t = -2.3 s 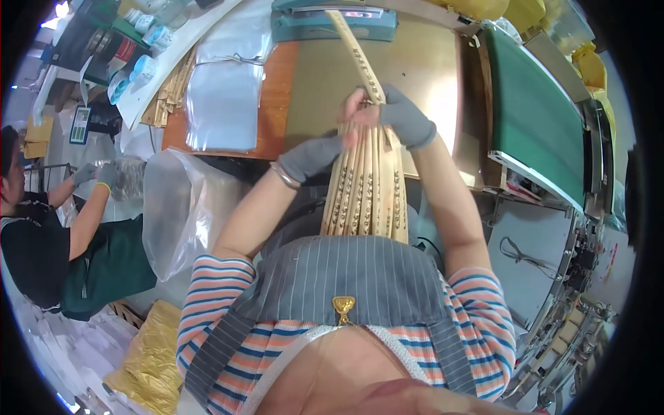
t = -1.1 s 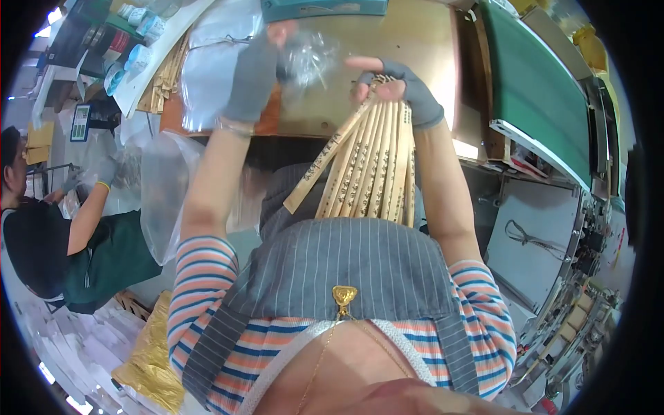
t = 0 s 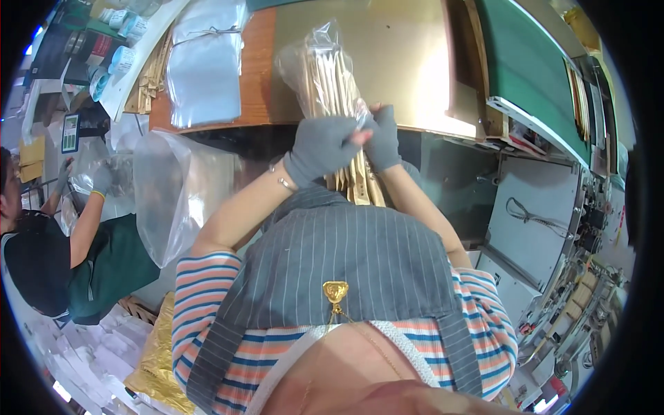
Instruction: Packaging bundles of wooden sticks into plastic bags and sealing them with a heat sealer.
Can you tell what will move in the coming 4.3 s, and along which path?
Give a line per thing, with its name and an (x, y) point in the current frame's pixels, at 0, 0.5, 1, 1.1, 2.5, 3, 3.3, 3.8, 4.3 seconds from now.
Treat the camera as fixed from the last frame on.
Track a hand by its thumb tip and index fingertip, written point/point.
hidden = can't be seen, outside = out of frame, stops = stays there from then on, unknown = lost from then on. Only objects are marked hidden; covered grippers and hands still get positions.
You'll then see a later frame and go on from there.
bundle of paper-wrapped wooden sticks: (337, 109) (348, 128) (362, 13) (363, 9) (312, 17) (288, 40) stops
small clear plastic bag: (324, 78) (349, 122) (363, 6) (365, 3) (311, 14) (287, 38) stops
small clear plastic bag: hidden hidden hidden hidden hidden hidden (220, 87) (193, 86) (347, 68)
left hand: (364, 126)/(343, 133) (327, 88)/(317, 85) outside outside (300, 16)/(305, 17) (259, 40)/(259, 43) (207, 96)/(205, 97) (176, 74)/(185, 80) (313, 45)/(336, 40)
right hand: (355, 108)/(364, 102) (371, 82)/(379, 78) outside outside outside (367, 72)/(381, 47) (380, 90)/(387, 71) (383, 88)/(390, 70) (376, 56)/(387, 65)

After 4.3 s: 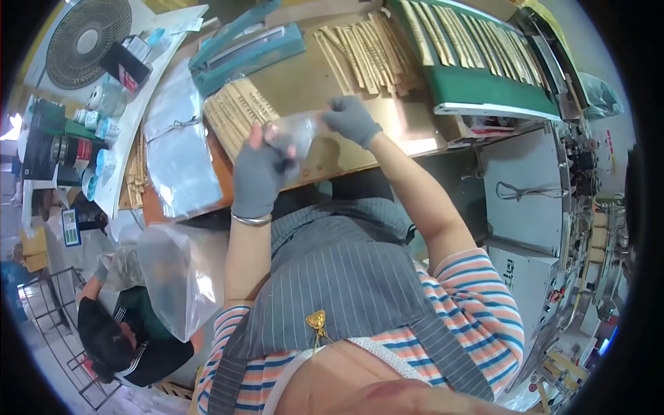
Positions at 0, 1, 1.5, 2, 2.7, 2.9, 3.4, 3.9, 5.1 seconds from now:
bundle of paper-wrapped wooden sticks: (379, 57) (338, 74) (345, 77) (344, 80) (330, 93) (322, 53) (320, 117) (323, 182) (332, 61)
small clear plastic bag: (294, 135) (258, 86) (266, 82) (267, 82) (270, 94) (264, 57) (266, 74) (269, 97) (331, 55)
left hand: (256, 127)/(275, 115) (314, 87)/(297, 74) (317, 93)/(300, 74) (321, 94)/(302, 74) (322, 67)/(321, 70) (331, 67)/(322, 50) (328, 125)/(327, 88) (278, 110)/(289, 100) (274, 33)/(275, 47)
right hand: (318, 112)/(331, 116) (434, 34)/(452, 28) (507, 68)/(532, 79) (461, 49)/(458, 39) (324, 63)/(321, 72) (327, 54)/(320, 42) (313, 87)/(328, 42) (304, 107)/(285, 110) (378, 16)/(376, 19)

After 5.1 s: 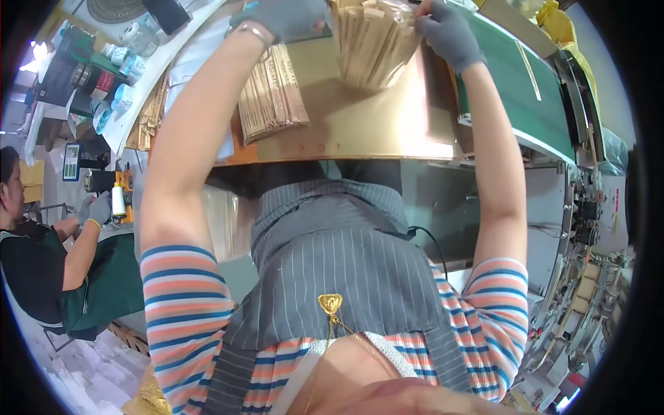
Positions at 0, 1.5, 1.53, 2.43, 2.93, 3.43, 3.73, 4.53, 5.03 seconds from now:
bundle of paper-wrapped wooden sticks: (272, 91) (272, 91) (272, 91) (265, 101) (191, 180) (199, 246) (179, 229) hidden hidden
small clear plastic bag: (272, 89) (272, 89) (272, 89) (265, 101) (190, 180) (199, 246) (179, 229) hidden hidden
bundle of paper-wrapped wooden sticks: (373, 47) (299, 63) (302, 64) (267, 91) (188, 166) (194, 239) (173, 226) stops
small clear plastic bag: (375, 40) (299, 60) (302, 61) (267, 89) (186, 164) (194, 239) (173, 226) stops
small clear plastic bag: hidden hidden hidden hidden hidden hidden hidden (211, 123) (269, 122)
large translucent plastic sack: (226, 220) (226, 220) (226, 220) (226, 220) (161, 251) (189, 243) (185, 233) (170, 228) (170, 228)
left hand: (327, 7)/(324, 20) (284, 37)/(287, 42) (285, 39)/(287, 44) (258, 71)/(245, 72) (155, 209)/(164, 207) (170, 280)/(185, 287) (159, 278)/(174, 287) (210, 138)/(204, 140) (248, 110)/(254, 113)
right hand: (426, 17)/(423, 19) outside outside (274, 83)/(294, 66) (209, 149)/(204, 149) (199, 241)/(187, 238) (192, 204)/(167, 191) (323, 135)/(316, 122) (277, 106)/(283, 112)

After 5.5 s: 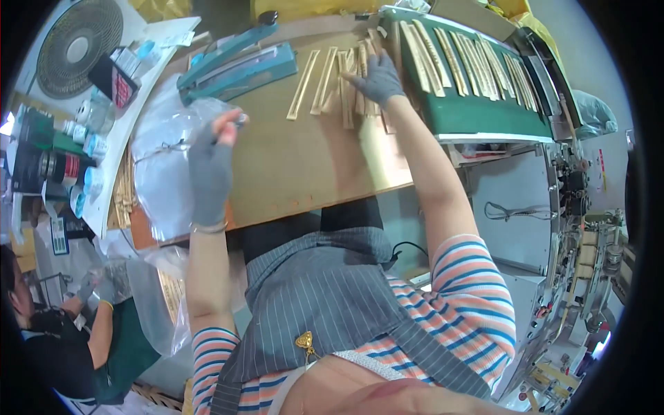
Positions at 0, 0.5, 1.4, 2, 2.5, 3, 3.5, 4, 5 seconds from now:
bundle of paper-wrapped wooden sticks: (353, 83) (344, 81) (362, 83) (360, 78) (335, 86) (289, 69) (290, 144) (304, 233) (293, 144)
small clear plastic bag: (207, 119) (255, 104) (268, 97) (262, 101) (278, 102) (234, 61) (256, 109) (239, 166) (283, 131)
left hand: (225, 128)/(228, 107) (309, 104)/(292, 87) (318, 108)/(303, 87) (315, 113)/(301, 92) (317, 66)/(312, 74) (307, 115)/(277, 59) (308, 179)/(302, 131) (243, 148)/(271, 146) (237, 130)/(233, 139)
right hand: (343, 78)/(371, 51) (348, 82)/(356, 82) (485, 74)/(507, 81) (439, 70)/(442, 56) (325, 73)/(347, 72) (309, 101)/(311, 52) (287, 169)/(300, 96) (288, 161)/(263, 149) (317, 101)/(320, 88)

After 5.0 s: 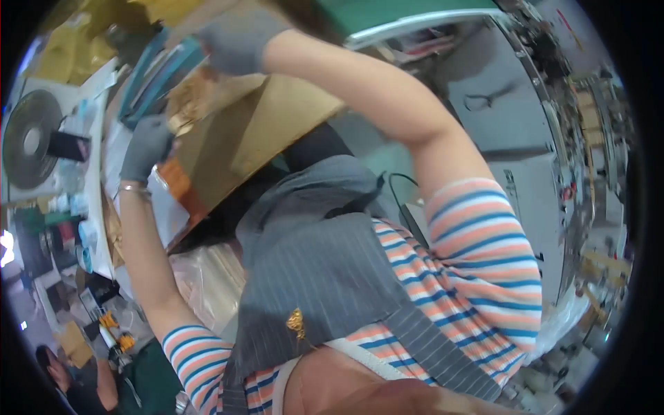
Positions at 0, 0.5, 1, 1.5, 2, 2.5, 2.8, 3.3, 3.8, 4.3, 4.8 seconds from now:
bundle of paper-wrapped wooden sticks: (190, 101) (215, 81) (196, 114) (207, 102) (203, 106) (190, 146) stops
small clear plastic bag: (190, 98) (213, 74) (194, 108) (205, 100) (202, 103) (189, 145) stops
small clear plastic bag: hidden hidden hidden hidden hidden (161, 197) (159, 196) (191, 141) (195, 141) (145, 133) (182, 133)
left hand: (168, 119)/(170, 128) (154, 79)/(163, 77) (179, 92)/(179, 85) (173, 90)/(182, 91) (176, 94)/(179, 94) (159, 192)/(154, 196) (151, 211)/(155, 212) (161, 165)/(177, 159) (150, 173)/(148, 154) (157, 125)/(153, 115) (218, 108)/(201, 107)
right hand: (208, 60)/(210, 50) (225, 7)/(233, 7) (167, 45)/(180, 41) (173, 32)/(182, 26) (176, 32)/(185, 26) (265, 129)/(259, 103) (268, 122)/(262, 104) (206, 110)/(207, 113) (220, 109)/(232, 111) (252, 126)/(255, 105) (255, 92)/(258, 63)

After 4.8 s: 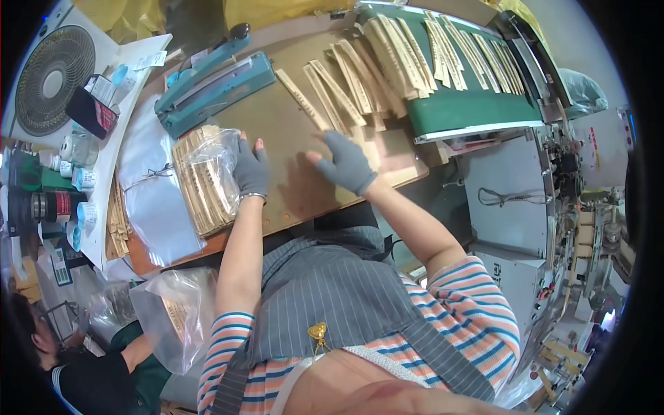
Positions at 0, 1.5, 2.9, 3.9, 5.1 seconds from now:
bundle of paper-wrapped wooden sticks: (363, 78) (342, 99) (336, 95) (339, 93) (283, 127)
small clear plastic bag: (216, 156) (245, 116) (241, 120) (247, 122) (229, 103)
left hand: (261, 142)/(242, 134) (295, 114)/(276, 99) (296, 113)/(270, 99) (300, 118)/(277, 104) (294, 163)/(268, 97)
right hand: (314, 151)/(323, 120) (352, 169)/(358, 164) (349, 168)/(354, 161) (448, 47)/(461, 52) (302, 160)/(300, 69)

